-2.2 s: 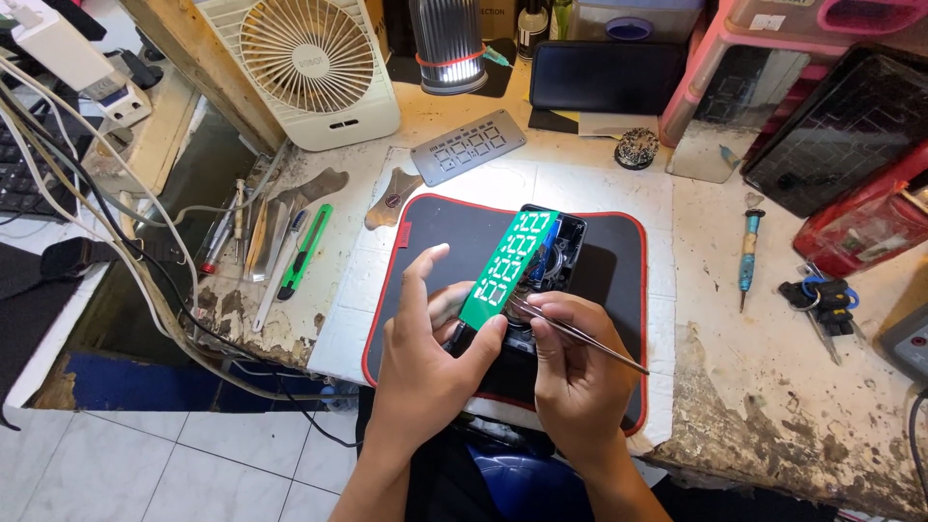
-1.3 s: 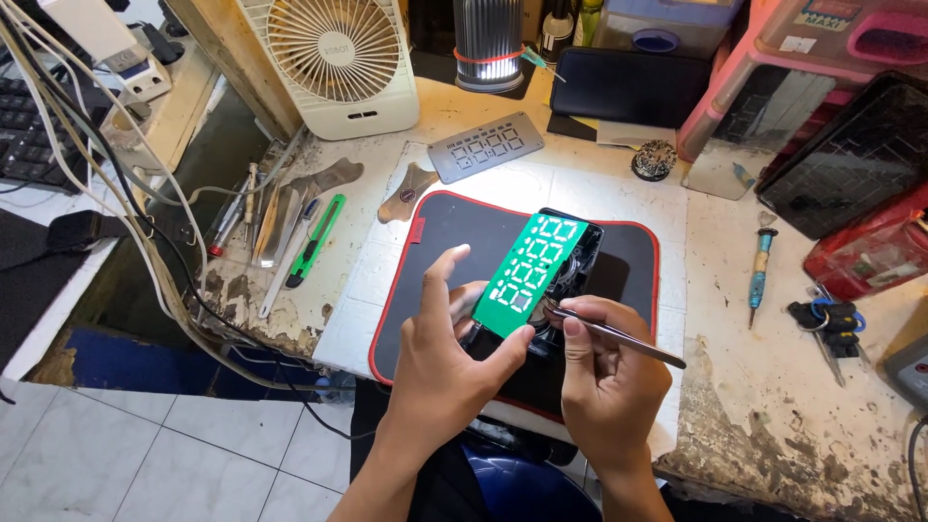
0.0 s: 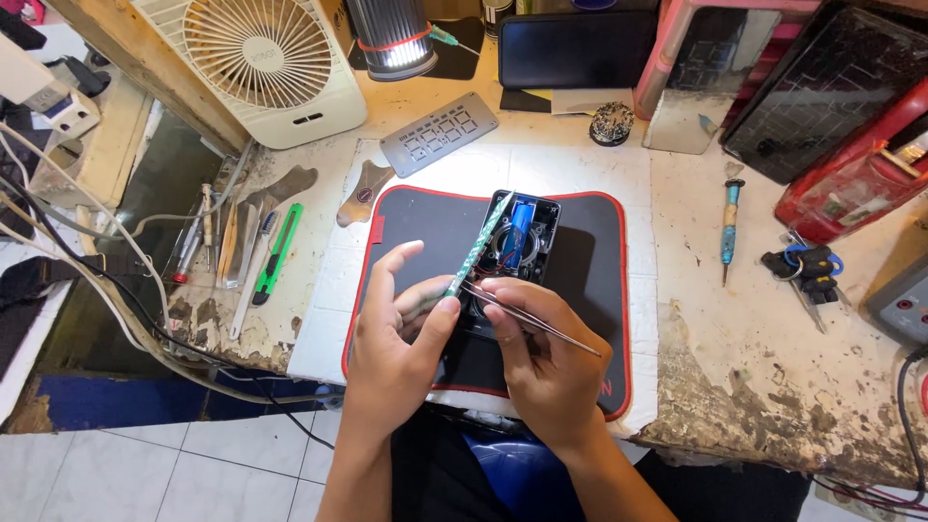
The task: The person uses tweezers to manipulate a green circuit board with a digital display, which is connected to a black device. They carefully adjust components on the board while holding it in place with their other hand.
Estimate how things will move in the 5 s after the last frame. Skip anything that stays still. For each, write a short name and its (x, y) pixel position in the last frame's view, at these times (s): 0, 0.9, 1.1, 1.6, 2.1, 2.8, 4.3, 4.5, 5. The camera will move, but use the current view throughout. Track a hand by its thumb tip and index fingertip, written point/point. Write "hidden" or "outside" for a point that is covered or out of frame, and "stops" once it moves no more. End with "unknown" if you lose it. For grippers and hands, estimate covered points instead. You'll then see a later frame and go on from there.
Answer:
green circuit board with digit display: (480, 246) (481, 246) (479, 248) (479, 250) (480, 249) (479, 250) (458, 264) stops
black device casing: (512, 264) (512, 264) (512, 264) (512, 264) (512, 264) (512, 264) (483, 277) stops
left hand: (452, 303)/(423, 249) (454, 304)/(421, 248) (454, 304)/(421, 248) (456, 306)/(421, 248) (455, 305)/(420, 247) (456, 305)/(421, 247) (457, 322)/(414, 247) stops
right hand: (494, 311)/(496, 292) (497, 311)/(499, 292) (497, 311)/(499, 292) (498, 312)/(500, 292) (498, 311)/(500, 294) (497, 313)/(498, 293) (509, 317)/(515, 302) stops

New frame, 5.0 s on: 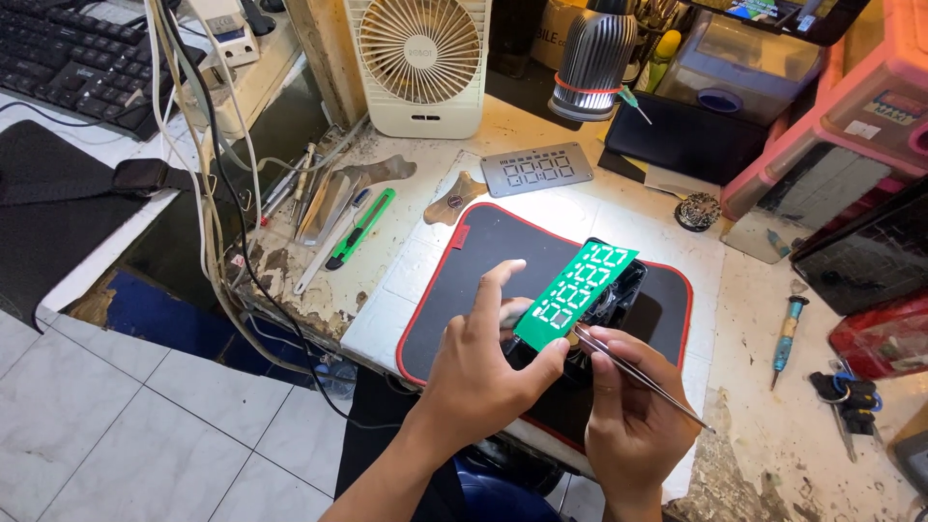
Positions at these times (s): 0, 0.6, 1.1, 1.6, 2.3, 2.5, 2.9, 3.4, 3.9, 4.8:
green circuit board with digit display: (576, 296) (575, 294) (575, 291) (583, 300) (589, 306) (589, 305) (590, 304) (590, 307) (573, 317) (574, 322)
metal tweezers: (642, 378) (669, 384) (585, 365) (596, 376) (606, 397) (605, 396) (620, 397) (687, 376) (544, 249) (526, 259)
black device casing: (597, 315) (596, 315) (600, 310) (605, 318) (599, 329) (598, 328) (598, 328) (596, 329) (591, 345) (591, 345)
left hand: (567, 347)/(528, 265) (562, 344)/(526, 264) (550, 333)/(524, 267) (563, 353)/(528, 268) (571, 373)/(529, 272) (571, 371)/(529, 272) (572, 370)/(530, 271) (574, 376)/(532, 277) (577, 370)/(543, 301) (575, 371)/(534, 310)
right hand: (603, 357)/(611, 346) (624, 360)/(614, 349) (591, 376)/(554, 363) (603, 377)/(559, 368) (619, 402)/(578, 382) (617, 401)/(577, 380) (636, 403)/(597, 381) (688, 381)/(657, 356) (544, 257)/(519, 251) (556, 270)/(571, 295)

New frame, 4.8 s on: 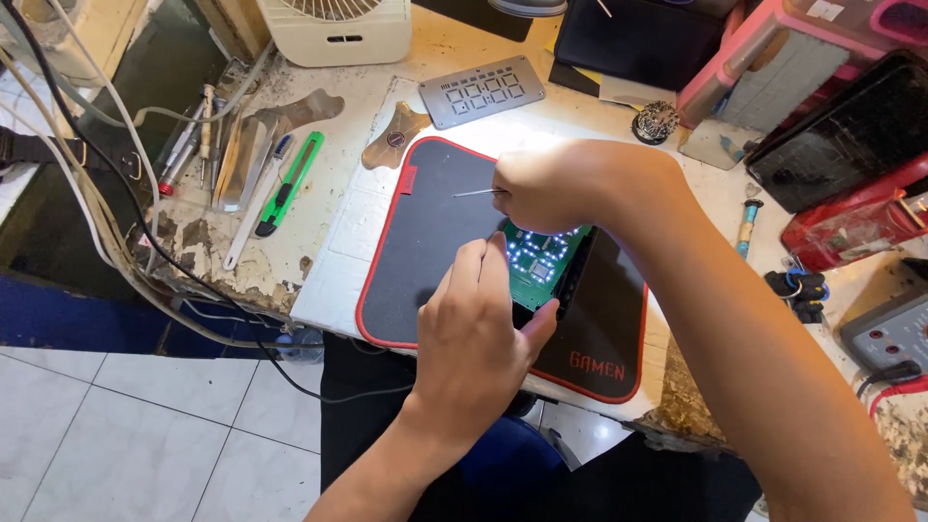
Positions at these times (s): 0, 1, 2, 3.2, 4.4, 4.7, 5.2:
green circuit board with digit display: (545, 254) (548, 254) (549, 241) (547, 252) (558, 237) (552, 239) (547, 245)
metal tweezers: (486, 191) (486, 190) (540, 150) (478, 182) (690, 218) (552, 133) (501, 162)
black device casing: (566, 276) (569, 276) (570, 263) (568, 275) (579, 254) (573, 260) (570, 261)
right hand: (520, 199)/(537, 224) (526, 206)/(539, 224) (537, 161)/(507, 148) (522, 197)/(516, 204) (669, 196)/(648, 227) (560, 139)/(570, 163) (514, 165)/(512, 193)

